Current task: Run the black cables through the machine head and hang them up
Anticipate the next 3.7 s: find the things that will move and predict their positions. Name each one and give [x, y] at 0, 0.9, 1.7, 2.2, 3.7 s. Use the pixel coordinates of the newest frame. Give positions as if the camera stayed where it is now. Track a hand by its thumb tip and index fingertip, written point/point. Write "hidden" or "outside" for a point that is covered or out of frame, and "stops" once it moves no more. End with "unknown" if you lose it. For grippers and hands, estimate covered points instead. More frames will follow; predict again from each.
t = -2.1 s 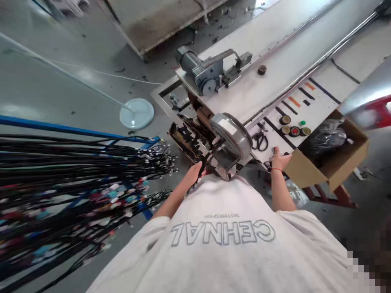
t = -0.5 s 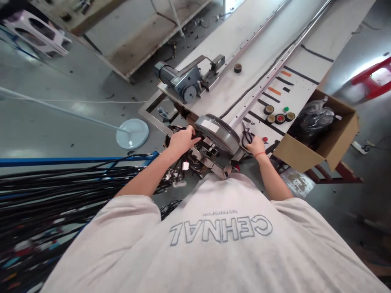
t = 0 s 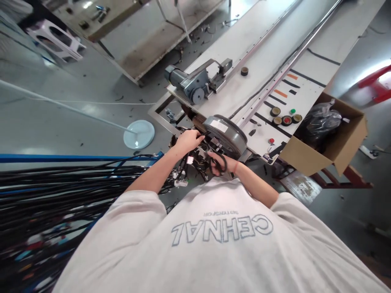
black cable harness with connectors: [200, 140] [203, 146] [204, 146] [205, 146] [205, 160]
black scissors: [215, 161] [261, 144] stops
right hand: [210, 155]/[215, 173] [223, 160]/[221, 153] [231, 163]/[229, 157] [212, 144]/[211, 146] unknown

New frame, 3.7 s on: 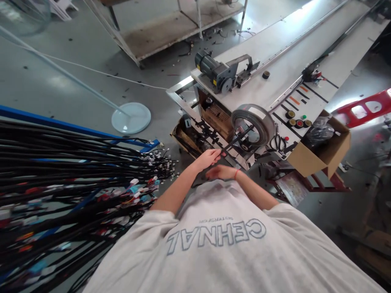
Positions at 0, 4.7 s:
left hand: [224, 150]/[226, 157] outside

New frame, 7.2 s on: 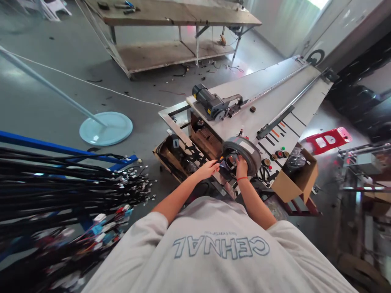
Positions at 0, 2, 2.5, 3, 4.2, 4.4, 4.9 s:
black cable harness with connectors: [222, 161] [239, 141] [235, 142] [238, 143] [209, 179] [203, 186] [228, 167]
dark sliding cable clamp: [269, 129] [271, 130] [257, 138] [262, 139] stops
left hand: [221, 164]/[221, 167] [229, 157]/[229, 159] [224, 160]/[226, 159] [230, 160]/[231, 158] unknown
right hand: [235, 155]/[232, 154] [261, 121]/[262, 124] [255, 130]/[257, 137] [264, 132]/[259, 131] [271, 155]/[273, 152] [257, 171]/[255, 165] [268, 167]/[274, 173]

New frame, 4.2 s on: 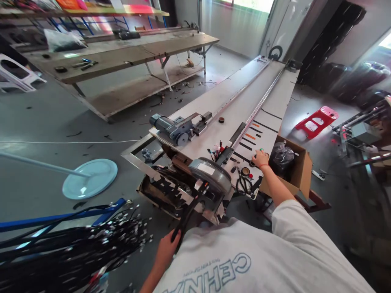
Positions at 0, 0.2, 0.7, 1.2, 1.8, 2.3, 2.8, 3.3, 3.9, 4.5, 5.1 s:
black cable harness with connectors: [190, 208] [185, 218] [203, 190] [199, 192] [196, 194] [196, 194] [197, 196] [192, 197] [193, 197] [197, 195] [199, 195]
right hand: [252, 159]/[254, 155] [240, 182]/[238, 175] [253, 172]/[262, 176] stops

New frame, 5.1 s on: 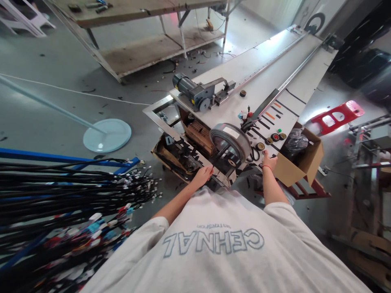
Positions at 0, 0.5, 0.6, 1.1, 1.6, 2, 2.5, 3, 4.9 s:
black cable harness with connectors: [216, 160] [212, 162] [213, 163] [215, 160] [212, 162] [214, 162] [213, 161] [204, 169] [213, 146]
left hand: [214, 165]/[212, 174] [215, 168]/[212, 171] [214, 168]/[212, 172] [215, 170]/[213, 174] [215, 167]/[213, 170] [211, 169]/[209, 174] [211, 170]/[209, 174] [197, 178]/[196, 184] [220, 149]/[214, 148]

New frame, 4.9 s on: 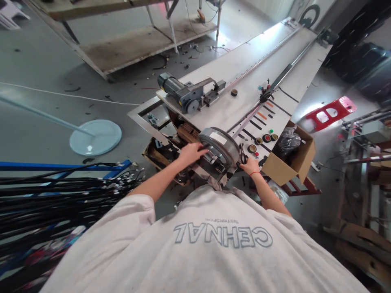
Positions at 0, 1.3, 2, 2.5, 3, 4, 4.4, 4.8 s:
black cable harness with connectors: [202, 150] [206, 160] [213, 162] [204, 168] [207, 168] [206, 152] [208, 159] [203, 168]
left hand: [210, 153]/[204, 152] [206, 157]/[208, 151] [218, 163]/[218, 161] [201, 171]/[198, 186] [206, 174]/[206, 181] [203, 152]/[204, 160] [209, 164]/[207, 164] [204, 173]/[204, 176]

